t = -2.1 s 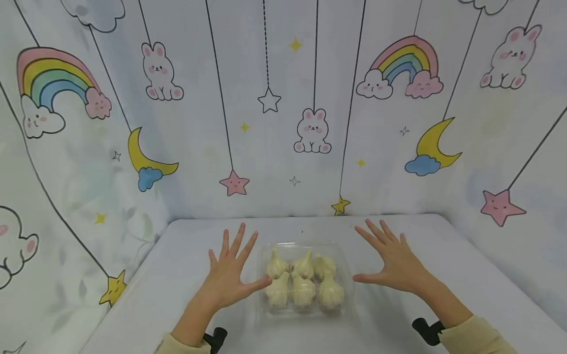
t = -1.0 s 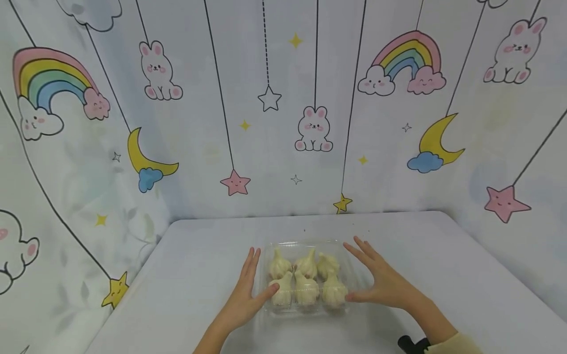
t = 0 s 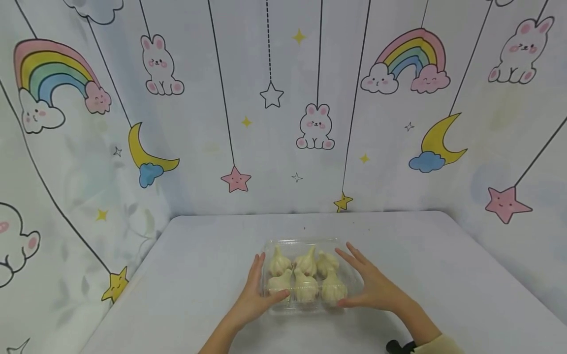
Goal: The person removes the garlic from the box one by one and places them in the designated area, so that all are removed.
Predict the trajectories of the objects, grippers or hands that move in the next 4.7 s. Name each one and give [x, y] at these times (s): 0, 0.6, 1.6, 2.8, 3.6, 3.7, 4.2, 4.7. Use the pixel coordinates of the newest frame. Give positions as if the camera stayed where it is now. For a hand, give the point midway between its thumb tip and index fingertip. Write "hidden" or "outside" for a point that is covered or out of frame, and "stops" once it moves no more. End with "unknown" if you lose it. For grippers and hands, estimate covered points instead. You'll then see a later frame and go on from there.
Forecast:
right hand: [339, 276] [336, 279] [336, 277] [336, 274] [337, 273] [337, 273] [338, 270] [342, 252]

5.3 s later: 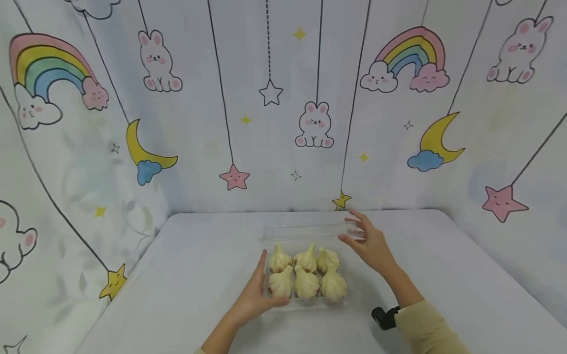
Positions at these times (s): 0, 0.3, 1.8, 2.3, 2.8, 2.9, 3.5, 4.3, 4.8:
right hand: [346, 225] [351, 218] [343, 225] [342, 229] [343, 232] [343, 232] [343, 233] [341, 235] [334, 240]

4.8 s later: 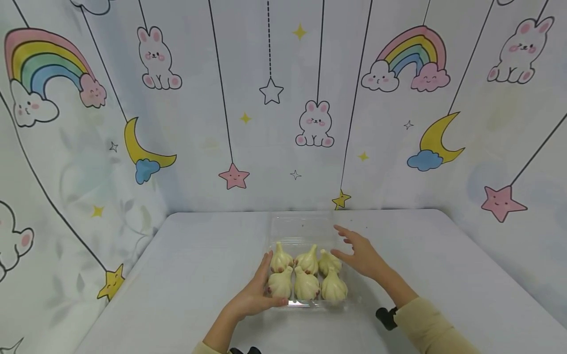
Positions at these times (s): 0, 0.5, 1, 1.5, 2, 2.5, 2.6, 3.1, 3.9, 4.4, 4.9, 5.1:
right hand: [335, 240] [324, 243] [313, 246] [298, 248] [289, 247] [280, 252] [279, 253] [275, 255] [273, 257] [273, 254] [276, 250] [275, 250]

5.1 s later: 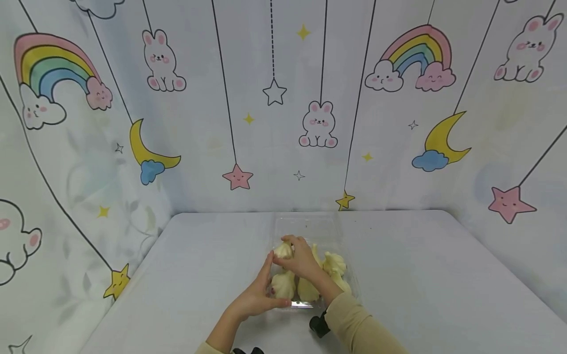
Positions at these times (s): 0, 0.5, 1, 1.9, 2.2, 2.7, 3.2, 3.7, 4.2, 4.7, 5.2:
garlic bulb: [283, 251] [289, 250] [296, 248] [306, 246] [310, 246] [317, 247] [328, 246] [337, 244] [348, 242] [355, 241] [362, 243]
right hand: [278, 250] [286, 245] [294, 243] [305, 240] [308, 241] [316, 243] [327, 241] [336, 240] [349, 237] [356, 236] [364, 236]

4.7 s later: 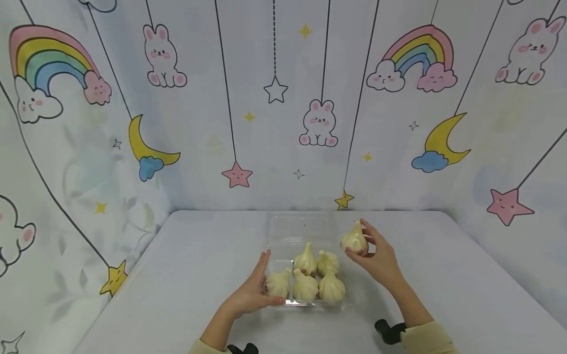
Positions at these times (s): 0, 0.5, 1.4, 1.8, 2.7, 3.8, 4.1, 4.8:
garlic bulb: [354, 241] [362, 243] [363, 251] [362, 254] [361, 259] stops
right hand: [356, 236] [364, 236] [364, 244] [364, 250] [362, 252] [364, 246] [361, 245] [346, 245]

